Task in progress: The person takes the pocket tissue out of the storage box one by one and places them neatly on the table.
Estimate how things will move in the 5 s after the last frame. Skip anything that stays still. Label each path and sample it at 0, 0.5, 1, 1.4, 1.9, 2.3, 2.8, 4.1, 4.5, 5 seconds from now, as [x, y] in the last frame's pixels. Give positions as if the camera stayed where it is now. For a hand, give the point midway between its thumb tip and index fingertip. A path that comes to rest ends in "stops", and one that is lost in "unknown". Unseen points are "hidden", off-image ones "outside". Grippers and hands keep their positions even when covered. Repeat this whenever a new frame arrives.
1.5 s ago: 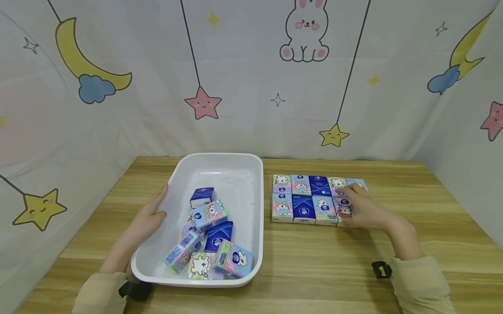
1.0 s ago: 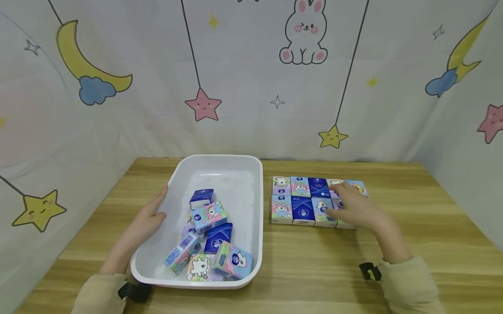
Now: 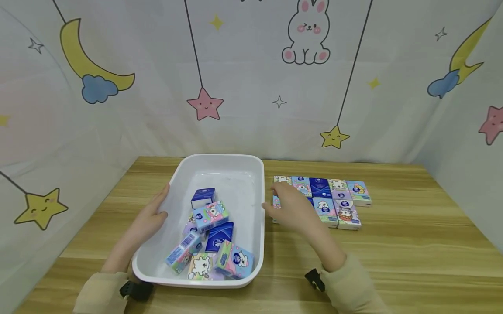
light blue tissue pack with pink cartoon: [211, 215] [211, 215] [211, 215] [207, 216] [207, 216] [207, 216] [209, 216] [236, 213] [259, 209] [284, 209]
right hand: [261, 195] [228, 207] [212, 215] [203, 211] [204, 217] [204, 217] [204, 216] [230, 210] [253, 207] [278, 206]

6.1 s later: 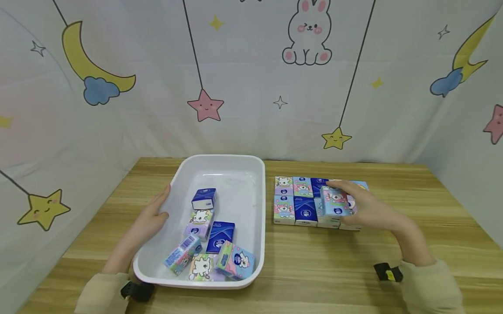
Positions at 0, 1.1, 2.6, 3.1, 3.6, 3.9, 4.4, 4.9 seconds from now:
light blue tissue pack with pink cartoon: [336, 204] [367, 205] [370, 215] stops
right hand: [327, 201] [356, 202] [361, 213] [360, 213] [358, 213] [356, 212] [351, 204] [335, 205]

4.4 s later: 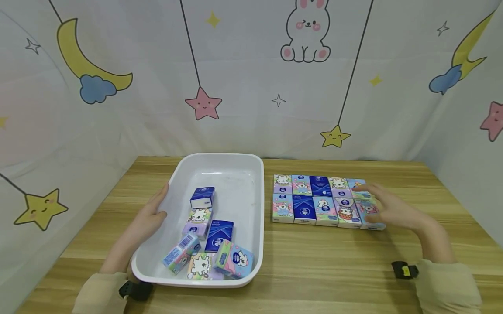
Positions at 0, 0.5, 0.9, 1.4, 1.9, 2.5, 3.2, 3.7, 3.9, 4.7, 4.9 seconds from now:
light blue tissue pack with white cartoon: [233, 258] [233, 258] [233, 258] [233, 258] [233, 258] [233, 258] [233, 259] [231, 257] [230, 254] [237, 228] [246, 223]
right hand: [350, 202] [334, 203] [302, 211] [273, 220] [242, 233] [217, 248] [216, 258] [216, 256] [216, 250] [226, 217] [236, 210]

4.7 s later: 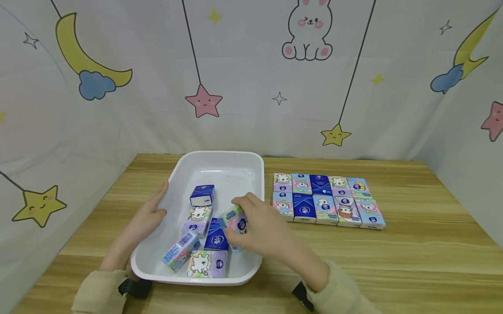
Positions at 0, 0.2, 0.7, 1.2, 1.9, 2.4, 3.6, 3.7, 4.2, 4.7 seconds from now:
light blue tissue pack with white cartoon: [237, 227] [246, 221] [268, 214] [281, 217] [284, 227] [284, 232] stops
right hand: [226, 216] [236, 208] [260, 202] [274, 212] [275, 211] [274, 216] [273, 210] [272, 206] [255, 207] [231, 221]

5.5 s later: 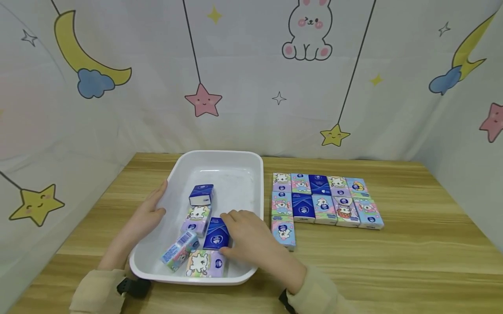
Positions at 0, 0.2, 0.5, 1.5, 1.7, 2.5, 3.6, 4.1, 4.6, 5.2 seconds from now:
dark blue tissue pack: [218, 234] [218, 234] [218, 233] [218, 233] [217, 233] [221, 231] [225, 227] [232, 225] [242, 226] [262, 226]
right hand: [217, 231] [216, 231] [216, 231] [216, 234] [217, 234] [216, 230] [220, 226] [226, 223] [236, 225] [255, 225]

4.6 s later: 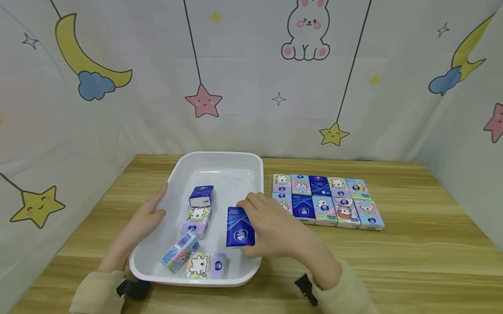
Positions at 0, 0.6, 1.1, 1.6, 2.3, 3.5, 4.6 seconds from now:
dark blue tissue pack: [241, 227] [261, 227] [284, 227] [301, 231] [306, 234] stops
right hand: [236, 226] [255, 226] [278, 226] [294, 229] [301, 230] [298, 234] [239, 195]

